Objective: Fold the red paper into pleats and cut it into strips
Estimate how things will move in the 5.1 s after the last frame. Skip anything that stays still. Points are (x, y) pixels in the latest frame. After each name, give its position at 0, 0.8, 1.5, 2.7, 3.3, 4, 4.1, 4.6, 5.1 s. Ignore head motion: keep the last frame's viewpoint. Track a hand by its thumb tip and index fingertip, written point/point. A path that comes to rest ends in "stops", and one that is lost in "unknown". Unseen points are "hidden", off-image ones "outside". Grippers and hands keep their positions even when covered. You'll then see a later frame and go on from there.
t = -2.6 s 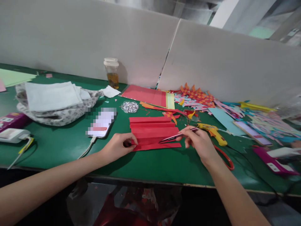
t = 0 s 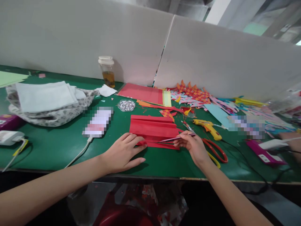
pink craft knife: (177, 138) (178, 139) (175, 140) (176, 141) stops
right hand: (180, 135)/(180, 139) (186, 136)/(184, 139) (179, 137)/(179, 139) (180, 139)/(180, 141) (178, 138)/(177, 140) (180, 143)/(179, 145) (180, 143)/(180, 145) (181, 140)/(179, 141) (181, 140)/(178, 141)

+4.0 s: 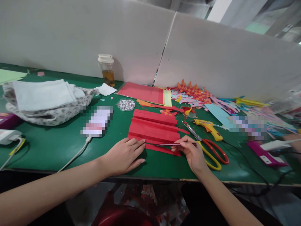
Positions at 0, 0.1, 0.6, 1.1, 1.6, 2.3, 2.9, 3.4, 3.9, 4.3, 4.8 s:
pink craft knife: (176, 144) (176, 144) (178, 142) (176, 143) (182, 142) (192, 146) (203, 157) (186, 139) (186, 144) (174, 139) (165, 139)
red paper strip: (158, 149) (157, 148) (156, 145) (155, 142) (155, 141) (156, 141) (155, 142) (155, 141) (155, 140) (151, 140) (151, 141)
left hand: (144, 161)/(147, 146) (144, 160)/(146, 146) (144, 159)/(147, 144) (143, 159)/(147, 145) (142, 158)/(148, 145) (143, 159)/(148, 146) (142, 158)/(148, 145) (141, 157)/(147, 144) (141, 156)/(148, 144) (127, 131)/(120, 131) (132, 139)/(127, 138)
right hand: (180, 143)/(179, 145) (181, 143)/(180, 145) (181, 140)/(179, 140) (181, 140)/(179, 141) (186, 139)/(183, 142) (194, 142)/(192, 147) (202, 138)/(202, 151) (191, 129)/(185, 140) (188, 134)/(181, 142) (174, 132)/(172, 137) (165, 137)/(162, 139)

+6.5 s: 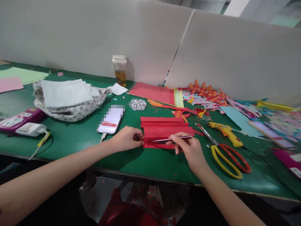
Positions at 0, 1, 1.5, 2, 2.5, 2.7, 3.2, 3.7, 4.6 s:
right hand: (172, 135)/(173, 140) (175, 135)/(175, 139) (168, 138)/(166, 141) (168, 136)/(167, 141) (175, 135)/(176, 140) (173, 134)/(173, 139) (174, 134)/(175, 139) (169, 137)/(170, 143) (171, 140)/(169, 146)

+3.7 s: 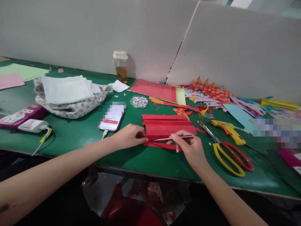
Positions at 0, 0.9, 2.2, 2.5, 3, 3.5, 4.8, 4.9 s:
pink craft knife: (173, 139) (174, 141) (158, 168) (157, 168) (158, 170) (175, 138) (175, 142) (175, 142)
left hand: (146, 139)/(142, 140) (146, 138)/(142, 138) (146, 138)/(142, 138) (146, 136)/(144, 136) (148, 140)/(141, 137) (150, 145)/(141, 138) (149, 150)/(141, 138) (148, 150)/(140, 138)
right hand: (172, 135)/(173, 141) (173, 138)/(172, 144) (156, 170)/(157, 175) (155, 172)/(157, 177) (156, 175)/(154, 172) (178, 134)/(179, 133) (175, 143)/(176, 142) (174, 142)/(176, 142)

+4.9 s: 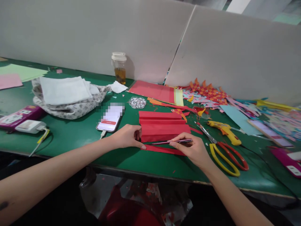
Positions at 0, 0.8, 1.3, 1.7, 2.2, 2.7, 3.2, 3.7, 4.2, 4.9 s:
pink craft knife: (172, 142) (175, 142) (174, 143) (173, 143) (172, 142) (172, 141) (171, 141) (172, 141) (171, 141) (213, 133)
red paper strip: (167, 151) (168, 151) (167, 151) (167, 151) (167, 151) (166, 147) (167, 147) (171, 147) (176, 164) (133, 128)
left hand: (146, 150)/(138, 138) (145, 151)/(137, 141) (145, 150)/(137, 141) (145, 151)/(137, 141) (145, 151)/(137, 141) (145, 153)/(137, 140) (148, 161)/(139, 152) (147, 173)/(150, 150) (146, 174)/(149, 163) (135, 110)/(132, 110)
right hand: (171, 143)/(173, 142) (173, 143)/(176, 143) (173, 143)/(175, 143) (172, 144)/(174, 144) (171, 143)/(174, 144) (170, 141)/(173, 141) (171, 141)/(174, 142) (172, 140)/(174, 141) (171, 141)/(173, 142) (215, 130)/(220, 132)

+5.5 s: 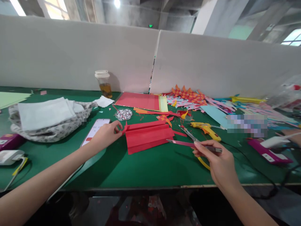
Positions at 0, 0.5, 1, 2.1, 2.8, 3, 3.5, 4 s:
pleated red paper sheet: (149, 136) (150, 137) (150, 130) (150, 137) stops
pink craft knife: (194, 145) (200, 151) (200, 147) (174, 145) (179, 143) (179, 144) (180, 144) (177, 150)
red paper strip: (125, 129) (141, 127) hidden (115, 136) stops
left hand: (122, 132)/(122, 130) (123, 137)/(130, 131) (132, 141)/(131, 140) (133, 150)/(130, 143) (133, 152)/(126, 147) (134, 149)/(130, 144) stops
right hand: (195, 143)/(199, 145) (202, 148)/(205, 150) (201, 144)/(206, 146) (172, 143)/(177, 145) (179, 138)/(185, 142) (179, 140)/(186, 143) (180, 140)/(185, 143) (175, 146)/(180, 149)

